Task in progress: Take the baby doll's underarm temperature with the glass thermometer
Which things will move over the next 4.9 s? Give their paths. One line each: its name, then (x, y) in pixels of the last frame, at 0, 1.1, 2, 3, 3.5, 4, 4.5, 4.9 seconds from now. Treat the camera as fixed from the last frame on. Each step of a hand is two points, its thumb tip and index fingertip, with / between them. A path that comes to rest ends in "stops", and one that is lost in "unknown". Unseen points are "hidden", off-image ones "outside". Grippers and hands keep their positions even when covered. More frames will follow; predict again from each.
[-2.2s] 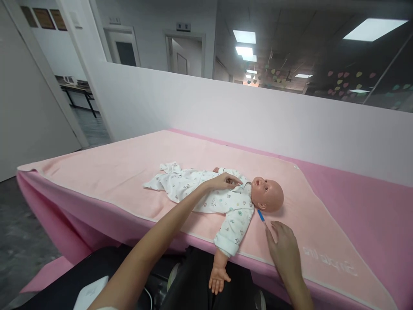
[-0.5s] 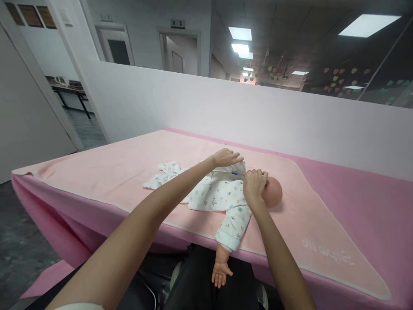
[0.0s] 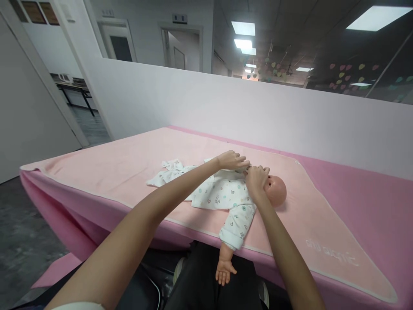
left hand: (242, 162)/(244, 164) (222, 164)/(225, 165) (233, 169)/(227, 170) (233, 170)/(224, 176) stops
right hand: (249, 170)/(248, 176) (255, 181)/(253, 181) unknown

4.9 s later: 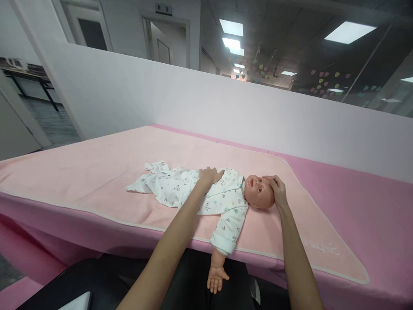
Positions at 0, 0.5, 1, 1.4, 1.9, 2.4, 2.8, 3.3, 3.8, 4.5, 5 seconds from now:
left hand: (223, 171)/(216, 176) (224, 171)/(216, 175) (223, 171)/(215, 175) (223, 171)/(215, 173) (223, 171)/(215, 174) (223, 171)/(215, 174) (223, 171)/(216, 174) (224, 171)/(215, 174) (223, 171)/(215, 173) (223, 171)/(215, 173) (225, 164)/(225, 166)

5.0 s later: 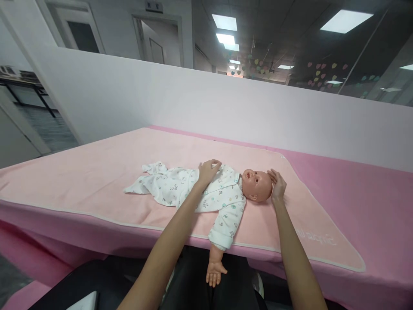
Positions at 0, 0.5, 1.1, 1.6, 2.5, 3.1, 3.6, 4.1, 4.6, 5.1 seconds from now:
glass thermometer with blue end: hidden hidden hidden hidden (229, 127) (227, 126) (234, 131) (265, 209) (260, 217) (261, 217)
left hand: (221, 162)/(222, 164) (236, 174)/(236, 178) (225, 165)/(226, 165) (223, 166)/(224, 163) (232, 173)/(235, 172) (236, 183)/(238, 183) (235, 181)/(236, 181) (236, 178)/(237, 178) (235, 178)/(237, 178) (231, 176)/(235, 176)
right hand: (277, 173)/(271, 171) (269, 175)/(267, 173) (230, 172)/(229, 176) (234, 170)/(232, 175) (253, 130)/(254, 128) (250, 131)/(252, 126) (261, 135)/(265, 127) (284, 212)/(285, 206) (273, 227)/(271, 225) (234, 183)/(231, 174)

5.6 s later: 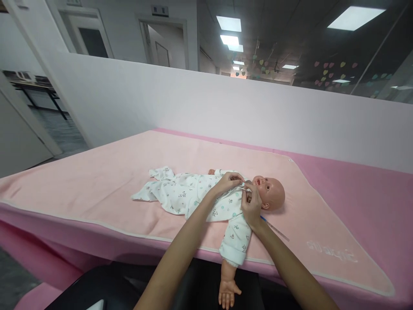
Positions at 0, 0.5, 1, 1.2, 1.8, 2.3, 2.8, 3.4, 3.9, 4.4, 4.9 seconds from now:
left hand: (242, 182)/(245, 183) (246, 184)/(247, 182) (244, 190)/(247, 184) (243, 186)/(246, 181) (243, 184)/(244, 180) (242, 189)/(245, 183) (241, 187)/(245, 184) (235, 182)/(239, 180) (217, 191)/(224, 186) (216, 191)/(224, 186) (222, 193)/(226, 188)
right hand: (246, 190)/(244, 185) (244, 188)/(242, 182) (245, 188)/(243, 182) (244, 189)/(243, 181) (245, 188)/(245, 179) (245, 190)/(240, 186) (243, 190)/(241, 186) (242, 192)/(235, 188) (234, 190)/(227, 191) (229, 190)/(228, 190) (229, 190)/(225, 191)

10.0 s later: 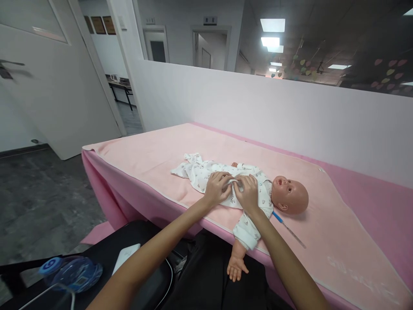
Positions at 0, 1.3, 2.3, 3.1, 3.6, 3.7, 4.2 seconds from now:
left hand: (231, 184)/(234, 180) (233, 184)/(231, 184) (224, 180)/(221, 184) (233, 183)/(234, 183) (227, 178)/(227, 176) (224, 176)/(225, 174) (223, 175)/(223, 171)

